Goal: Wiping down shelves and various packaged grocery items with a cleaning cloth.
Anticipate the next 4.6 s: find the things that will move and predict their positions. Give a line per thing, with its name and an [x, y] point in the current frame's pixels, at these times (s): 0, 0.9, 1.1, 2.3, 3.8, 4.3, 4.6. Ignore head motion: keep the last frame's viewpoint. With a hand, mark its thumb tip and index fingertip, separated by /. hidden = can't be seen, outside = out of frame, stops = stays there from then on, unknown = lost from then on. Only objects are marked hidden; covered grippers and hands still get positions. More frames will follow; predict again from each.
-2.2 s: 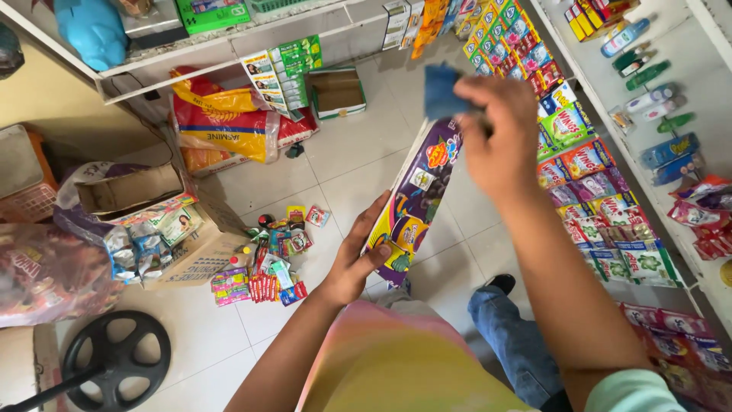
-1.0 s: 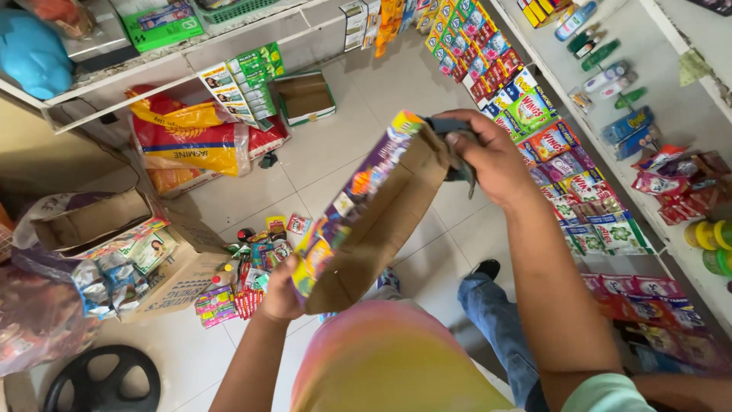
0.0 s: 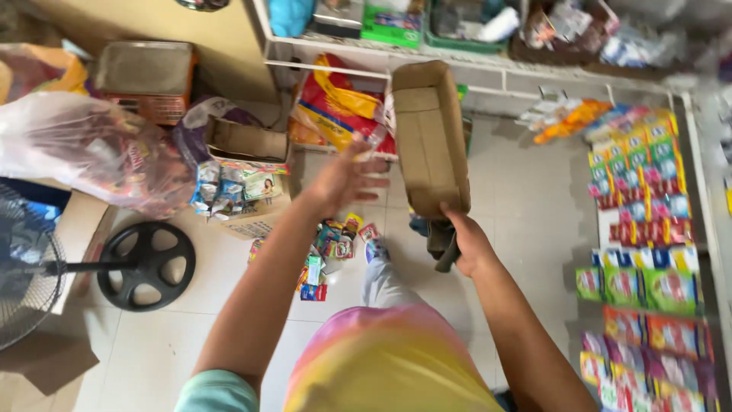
blue-grey cleaning cloth: [440, 240] [352, 3] [350, 6] hidden [353, 112] [337, 143] [319, 143]
purple cardboard candy tray: [430, 140] outside outside outside outside hidden hidden
red and yellow cardboard candy tray: [247, 143] [247, 143] [247, 143] [247, 143] [247, 143] [247, 143] [269, 129]
left hand: [355, 135]/[372, 145] [329, 87]/[316, 83] outside outside [339, 107]/[334, 108] [307, 167]/[307, 170] [306, 174]/[305, 177]
right hand: [443, 206]/[426, 214] outside outside outside [353, 86]/[343, 89] [319, 134]/[329, 138] [301, 134]/[313, 120]

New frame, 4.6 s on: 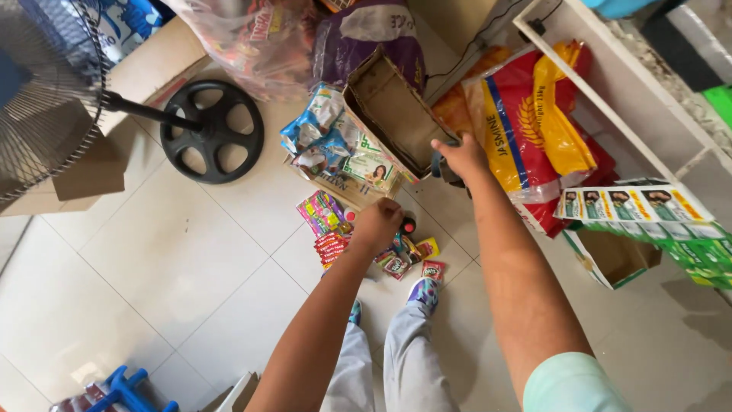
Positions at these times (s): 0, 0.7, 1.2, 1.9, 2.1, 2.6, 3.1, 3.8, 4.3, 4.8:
blue-grey cleaning cloth: [446, 169] [433, 171] [456, 196] outside outside outside outside outside outside outside
red and yellow cardboard candy tray: [399, 112] [391, 113] [428, 131] hidden hidden hidden hidden hidden hidden hidden
left hand: [400, 212]/[396, 210] [386, 166]/[367, 163] [397, 183]/[379, 174] [487, 263]/[526, 271] [471, 290]/[538, 305] [494, 367]/[587, 402] outside outside outside outside
right hand: [434, 143]/[462, 134] [445, 140]/[449, 135] [470, 175]/[480, 166] outside outside outside outside outside outside outside

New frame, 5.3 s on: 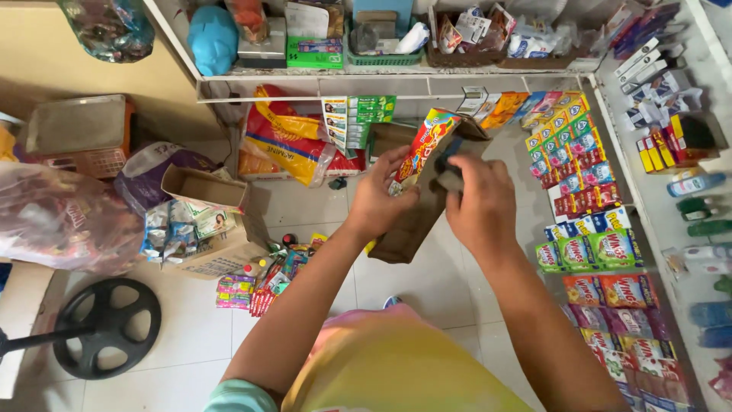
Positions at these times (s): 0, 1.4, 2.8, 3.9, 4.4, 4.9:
blue-grey cleaning cloth: [448, 166] [522, 273] [497, 206] [551, 179] [605, 148] [560, 182]
red and yellow cardboard candy tray: [419, 187] [512, 182] [458, 169] [498, 217] [515, 229] [500, 231]
left hand: [416, 191]/[405, 148] [488, 180]/[529, 197] [454, 161]/[461, 161] [482, 194]/[501, 222] [498, 201]/[513, 218] [491, 205]/[503, 209]
right hand: [449, 198]/[445, 168] [521, 293]/[518, 259] [497, 232]/[504, 198] [535, 206]/[557, 176] [585, 185]/[600, 152] [554, 229]/[559, 195]

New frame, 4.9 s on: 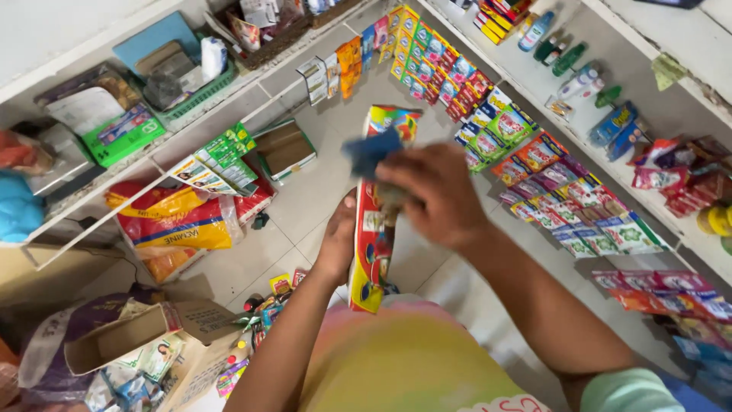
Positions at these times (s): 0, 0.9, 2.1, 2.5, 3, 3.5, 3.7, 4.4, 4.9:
blue-grey cleaning cloth: [376, 160] [427, 162] [357, 186] [354, 184] [366, 171] [348, 199] [375, 163] [408, 212] [414, 206]
red and yellow cardboard candy tray: [377, 212] [393, 213] [362, 221] [365, 222] [377, 218] [377, 229] [378, 215] [357, 210] [366, 180]
left hand: [352, 198]/[369, 187] [379, 250]/[360, 203] [378, 244]/[379, 227] [376, 243]/[377, 224] [390, 250]/[389, 233] [386, 250]/[388, 237] [388, 255]/[388, 238] [337, 247]/[341, 218] [348, 202]/[350, 193]
right hand: [403, 200]/[379, 177] [423, 172]/[430, 146] [377, 215]/[358, 187] [379, 221]/[369, 189] [387, 183]/[376, 163] [380, 212]/[363, 190] [397, 167]/[388, 149] [403, 180]/[384, 182] [413, 165]/[382, 163]

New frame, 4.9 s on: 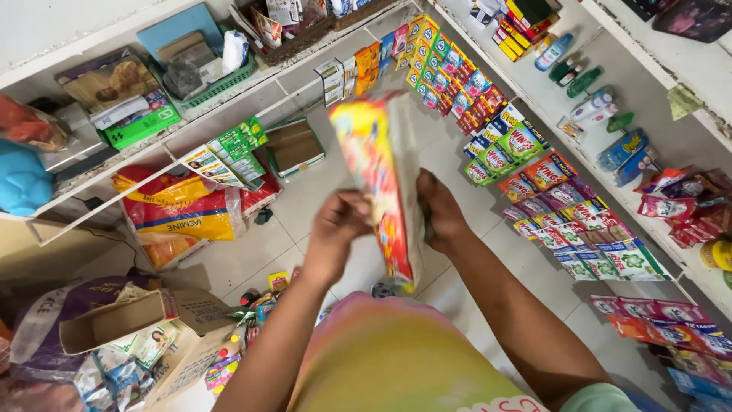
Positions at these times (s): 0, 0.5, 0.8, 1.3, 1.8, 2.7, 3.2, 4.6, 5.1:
blue-grey cleaning cloth: [426, 217] [386, 184] [427, 204] [395, 200] [435, 160] [425, 169] [449, 152] [433, 158] [437, 165]
red and yellow cardboard candy tray: [380, 189] [415, 174] [379, 167] [361, 151] [419, 191] [410, 186] [411, 200] stops
left hand: [361, 209]/[362, 200] [429, 272]/[407, 202] [397, 253]/[375, 194] [403, 250]/[365, 184] [414, 277]/[401, 209] [388, 265]/[381, 207] [386, 279]/[380, 221] [385, 277]/[387, 217] [380, 280]/[389, 218]
right hand: [429, 177]/[397, 173] [434, 182]/[400, 193] [444, 190]/[435, 187] [397, 224]/[406, 177] [425, 170]/[448, 151] [429, 185]/[431, 166] [459, 169]/[449, 145] [451, 182]/[448, 155] [466, 189]/[453, 165]

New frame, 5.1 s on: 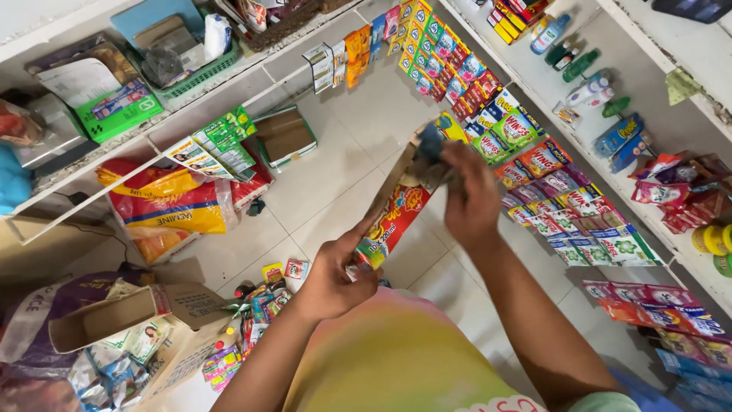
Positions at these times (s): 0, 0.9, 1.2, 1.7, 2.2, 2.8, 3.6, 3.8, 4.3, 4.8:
blue-grey cleaning cloth: [431, 154] [417, 203] [435, 181] [419, 185] [380, 207] [383, 210] [363, 229] [353, 250] [355, 236] [399, 169]
red and yellow cardboard candy tray: [406, 195] [382, 233] [410, 227] [403, 236] [392, 216] [395, 219] [399, 206] [392, 214] [403, 209] [379, 226]
left hand: [373, 274]/[382, 210] [387, 263]/[377, 219] [393, 270]/[377, 211] [402, 272]/[401, 228] [389, 253]/[384, 234] [391, 253]/[390, 230] [382, 255]/[384, 225] [376, 253]/[386, 228] [386, 257]/[383, 233] [378, 260]/[369, 216]
right hand: [460, 179]/[447, 154] [424, 202]/[422, 189] [457, 179]/[440, 172] [438, 176]/[421, 167] [403, 235]/[389, 216] [413, 235]/[397, 219] [392, 250]/[373, 229] [392, 264]/[367, 255] [389, 253]/[367, 239] [416, 186]/[409, 163]

